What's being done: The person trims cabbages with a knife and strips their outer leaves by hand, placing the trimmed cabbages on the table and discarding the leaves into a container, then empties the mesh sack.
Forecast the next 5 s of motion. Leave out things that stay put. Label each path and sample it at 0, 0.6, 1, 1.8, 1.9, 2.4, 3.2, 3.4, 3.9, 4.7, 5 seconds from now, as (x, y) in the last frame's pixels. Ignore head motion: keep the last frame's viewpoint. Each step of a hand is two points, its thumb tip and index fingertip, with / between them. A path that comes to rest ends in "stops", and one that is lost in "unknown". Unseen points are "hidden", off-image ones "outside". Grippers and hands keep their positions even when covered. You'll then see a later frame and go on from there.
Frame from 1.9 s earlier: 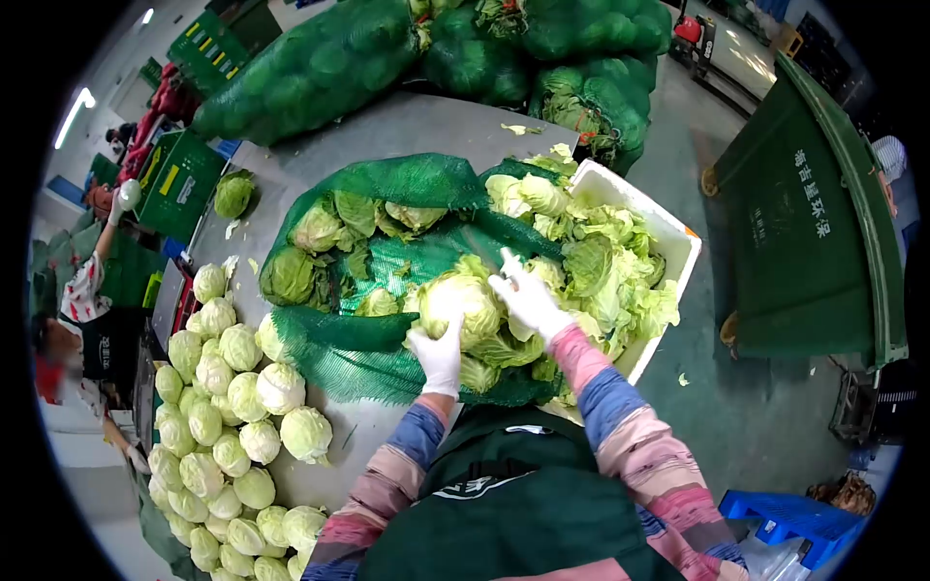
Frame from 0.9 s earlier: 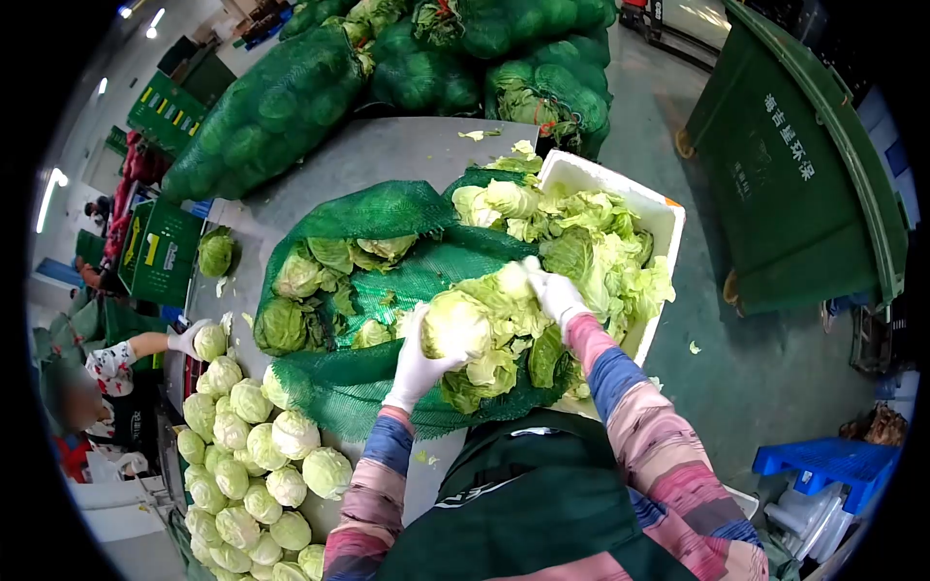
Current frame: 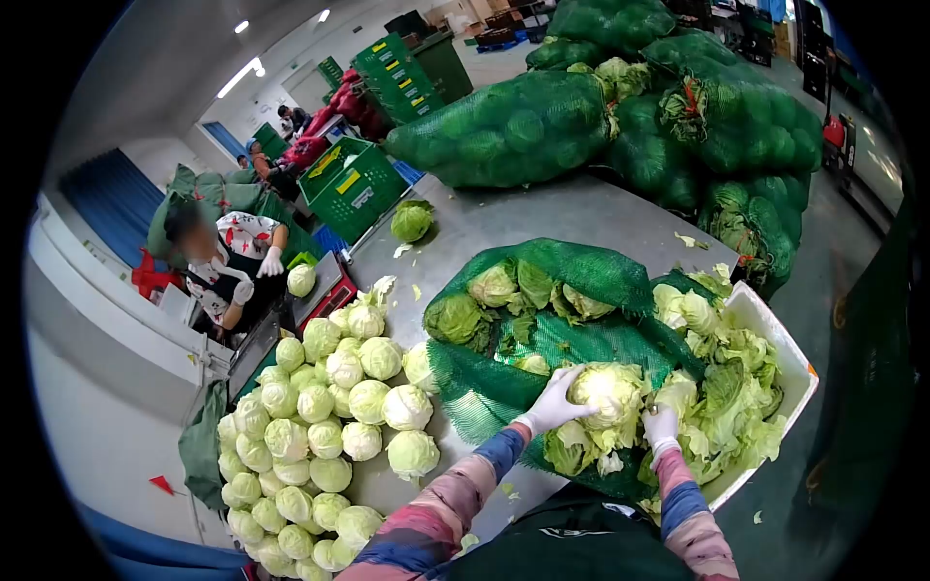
small metal knife: (648, 395) (634, 383) (679, 369) (645, 386) (635, 392) (638, 384) (643, 373) (648, 370) (622, 367) (637, 360) (524, 350)
pale green cabbage: (604, 395) (622, 398) (624, 407) (628, 400) (624, 396) (626, 402) (598, 399) (592, 400) (597, 404) stops
large green cabbage leaf: hidden hidden (652, 368) (635, 347) stops
left hand: (597, 411)/(583, 367) (616, 418)/(606, 370) (607, 428)/(604, 383) (616, 429)/(624, 361) (616, 426)/(622, 362) (622, 428)/(611, 370) (591, 428)/(568, 378) (587, 424)/(567, 374) (597, 440)/(578, 390) (596, 427)/(562, 400) (619, 419)/(570, 388)
right hand: (644, 409)/(648, 413) (648, 405)/(656, 377) (677, 376)/(678, 367) (644, 410)/(652, 399) (633, 418)/(651, 398) (659, 391)/(660, 383) (621, 403)/(648, 384) (636, 398)/(656, 388) (605, 401)/(625, 384) (627, 374)/(641, 379) (547, 387)/(548, 338)

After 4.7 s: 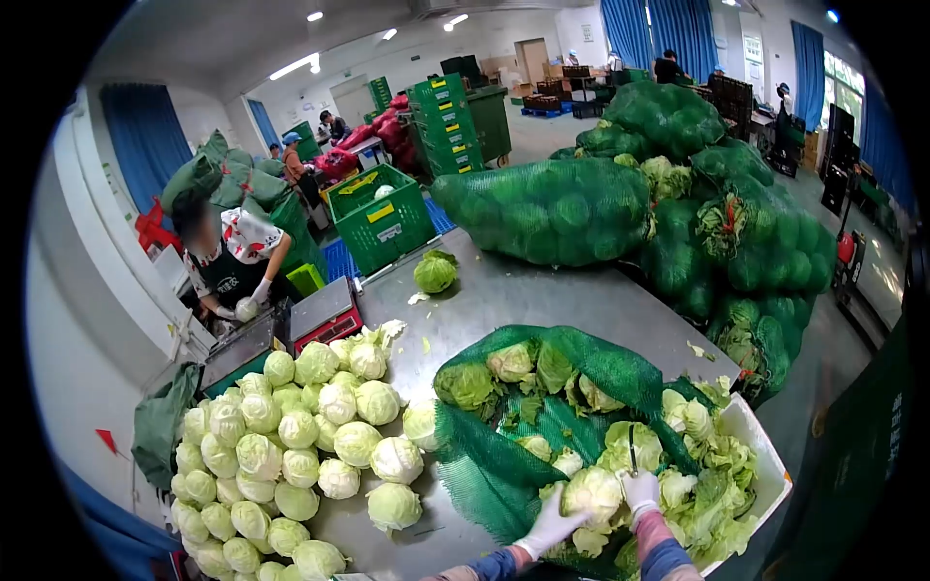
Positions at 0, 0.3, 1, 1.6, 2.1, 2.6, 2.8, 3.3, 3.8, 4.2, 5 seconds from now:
small metal knife: (634, 456) (551, 437) (621, 481) (660, 453) (673, 462) (685, 470) (689, 472) (645, 473) (712, 462) (707, 478) (700, 501)
pale green cabbage: (593, 495) (590, 496) (596, 484) (605, 502) (616, 498) (617, 501) (587, 496) (577, 479) (527, 458) (524, 479) (283, 391)
left hand: (590, 513)/(557, 483) (613, 508)/(571, 474) (621, 514)/(602, 468) (610, 530)/(631, 481) (652, 523)/(642, 476) (643, 526)/(636, 479) (616, 523)/(602, 482) (590, 492)/(583, 467) (549, 494)/(562, 466) (545, 486)/(583, 488) (268, 395)/(279, 388)
right hand: (623, 467)/(633, 473) (567, 475)/(575, 430) (627, 497)/(646, 468) (661, 475)/(668, 460) (668, 499)/(669, 496) (672, 479)/(667, 477) (683, 477)/(685, 472) (631, 501)/(638, 479) (678, 488)/(708, 461) (652, 473)/(658, 466) (689, 509)/(712, 489)

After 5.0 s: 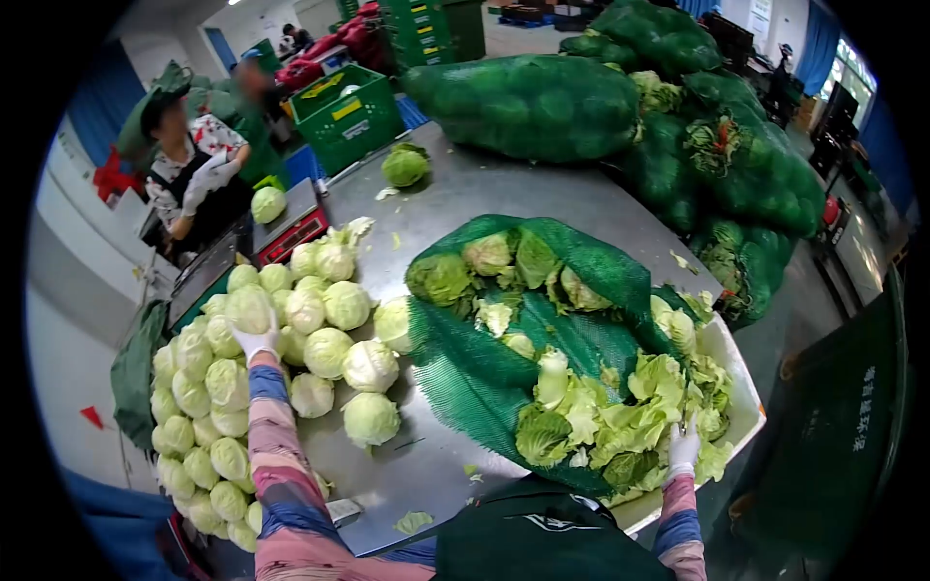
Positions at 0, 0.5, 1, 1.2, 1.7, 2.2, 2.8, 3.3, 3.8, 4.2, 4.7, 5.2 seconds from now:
small metal knife: (683, 418) (645, 370) (644, 392) (644, 390) (644, 388) (674, 408) (645, 409) (630, 407) (616, 404) (621, 417) (608, 415) (575, 410)
pale green cabbage: (250, 309) (284, 244) stops
green leafy cabbage: (437, 277) (437, 277) (437, 281) (442, 280) (538, 351) (615, 395) (607, 403) (621, 409) (586, 410) (565, 418) (552, 424) (553, 422)
left hand: (231, 313)/(243, 304) (484, 293)/(483, 256) (452, 301)/(455, 255) (452, 307)/(450, 257) (540, 398)/(522, 307) (614, 434)/(623, 366) (619, 429)/(607, 374) (631, 436)/(627, 381) (586, 440)/(569, 389) (567, 432)/(537, 406) (549, 433)/(531, 411) (560, 431)/(530, 403)
right hand: (673, 426)/(695, 408) (645, 394)/(654, 374) (637, 410)/(649, 396) (637, 412)/(648, 398) (634, 412)/(645, 399) (660, 431)/(669, 430) (647, 430)/(652, 426) (651, 437)/(653, 435) (609, 436)/(625, 412) (620, 435)/(628, 416) (598, 420)/(608, 417) (584, 430)/(596, 397)

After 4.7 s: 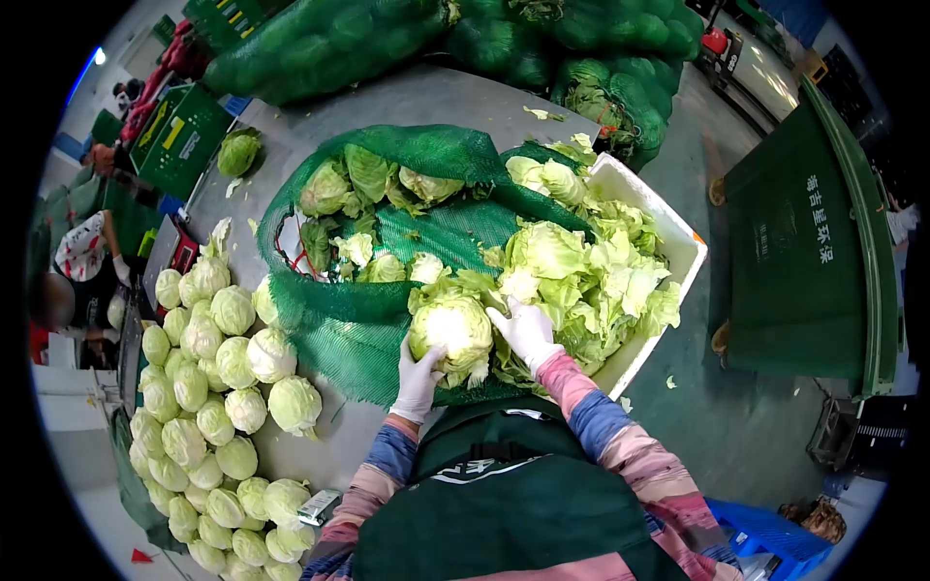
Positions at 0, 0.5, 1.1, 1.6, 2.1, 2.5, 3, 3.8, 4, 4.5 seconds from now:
small metal knife: (504, 301) (451, 311) (488, 267) (461, 307) (477, 288) (489, 272) (473, 265) (498, 251) (496, 262) (489, 292)
green leafy cabbage: (452, 333) (452, 330) (456, 338) (451, 315) (451, 314) (454, 328) (452, 329) (455, 333) (446, 310) (473, 303)
left hand: (440, 345)/(421, 328) (454, 339)/(416, 321) (460, 356)/(418, 330) (458, 322)/(420, 319) (449, 316)/(422, 312) (450, 345)/(419, 326) (439, 348)/(415, 322) (439, 359)/(421, 333) (435, 326)/(442, 320) (490, 339)/(468, 272)
right hand: (492, 310)/(507, 302) (471, 329)/(470, 288) (495, 277)/(510, 277) (474, 332)/(483, 289) (475, 292)/(474, 281) (475, 307)/(501, 262) (482, 296)/(487, 279) (492, 276)/(509, 255) (481, 326)/(494, 301) (496, 316)/(515, 285)

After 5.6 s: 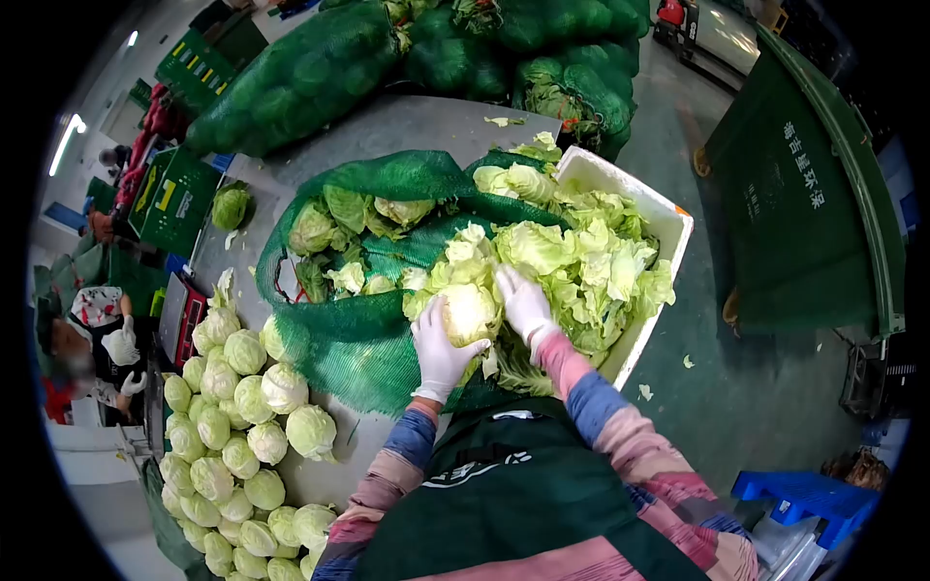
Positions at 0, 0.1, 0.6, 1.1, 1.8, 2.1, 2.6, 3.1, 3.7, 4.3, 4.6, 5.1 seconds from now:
small metal knife: hidden hidden hidden (478, 277) (466, 288) (460, 294) (453, 297) (467, 277) (481, 258) (483, 257) (450, 288) (450, 270)
green leafy cabbage: (465, 314) (457, 320) (450, 301) (469, 290) (464, 306) (461, 302) (457, 299) (461, 317) (468, 328) (460, 300) stops
left hand: (482, 343)/(441, 297) (476, 351)/(432, 307) (466, 335)/(411, 284) (486, 323)/(451, 261) (467, 340)/(431, 281) (485, 320)/(443, 270) (473, 324)/(439, 282) (471, 353)/(423, 297) (472, 372)/(428, 312) (458, 327)/(420, 261) (475, 318)/(438, 264) (468, 330)/(424, 278)
right hand: (499, 276)/(505, 265) (511, 268)/(514, 262) (482, 292)/(495, 265) (485, 292)/(494, 263) (550, 274)/(559, 266) (483, 312)/(480, 268) (476, 311)/(477, 268) (536, 248)/(541, 252) (485, 286)/(499, 278) (476, 285)/(491, 263) (469, 306)/(494, 265) (495, 263)/(514, 260)

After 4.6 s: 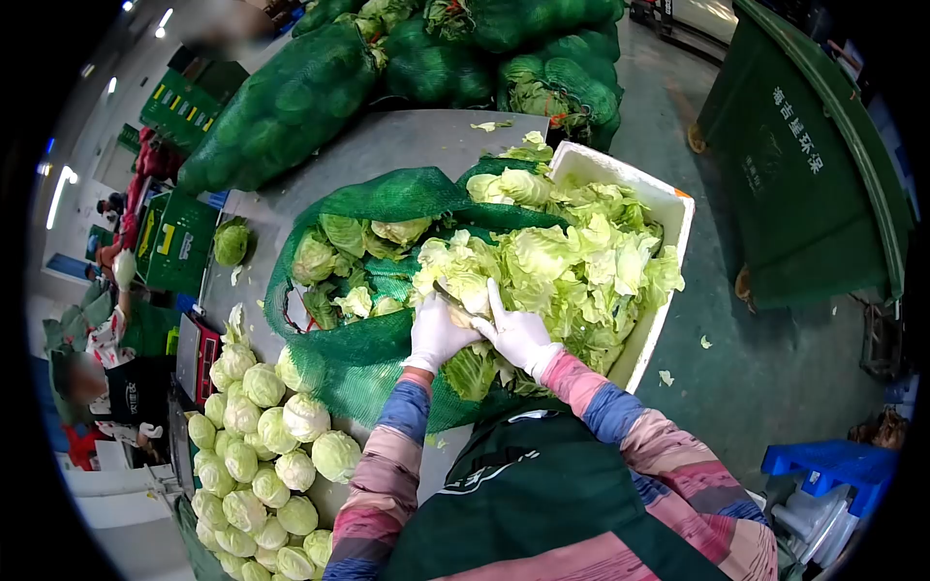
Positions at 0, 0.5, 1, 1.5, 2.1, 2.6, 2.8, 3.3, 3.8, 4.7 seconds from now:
small metal knife: (455, 305) (452, 288) (448, 269) (489, 271) (606, 253) (470, 289) (502, 278) (572, 256) (548, 270) (494, 300)
green leafy cabbage: (456, 314) (461, 317) (420, 310) (364, 339) (194, 420) (185, 399) stops
cabbage with yellowish outer leaves: (401, 229) (401, 229) (401, 229) (401, 229) (401, 229) (401, 229) (401, 229) (411, 219) (436, 261) (466, 330)
bunch of loose cabbage leaves: hidden hidden hidden (472, 276) (472, 276) (472, 276) (470, 271) (549, 253) (595, 244) (598, 240)
left hand: (484, 332)/(441, 282) (478, 344)/(428, 297) (408, 328)/(411, 307) (364, 352)/(401, 322) (210, 415)/(201, 427) (225, 366)/(212, 365) (318, 269)/(311, 256) (386, 189)/(383, 194) (446, 263)/(413, 226) (462, 340)/(423, 319)
right hand: (476, 322)/(496, 277) (497, 274)/(517, 267) (450, 307)/(475, 248) (496, 301)/(506, 271) (598, 279)/(603, 262) (475, 317)/(477, 273) (471, 324)/(473, 280) (560, 277)/(578, 250) (601, 199)/(624, 188) (506, 322)/(506, 308)

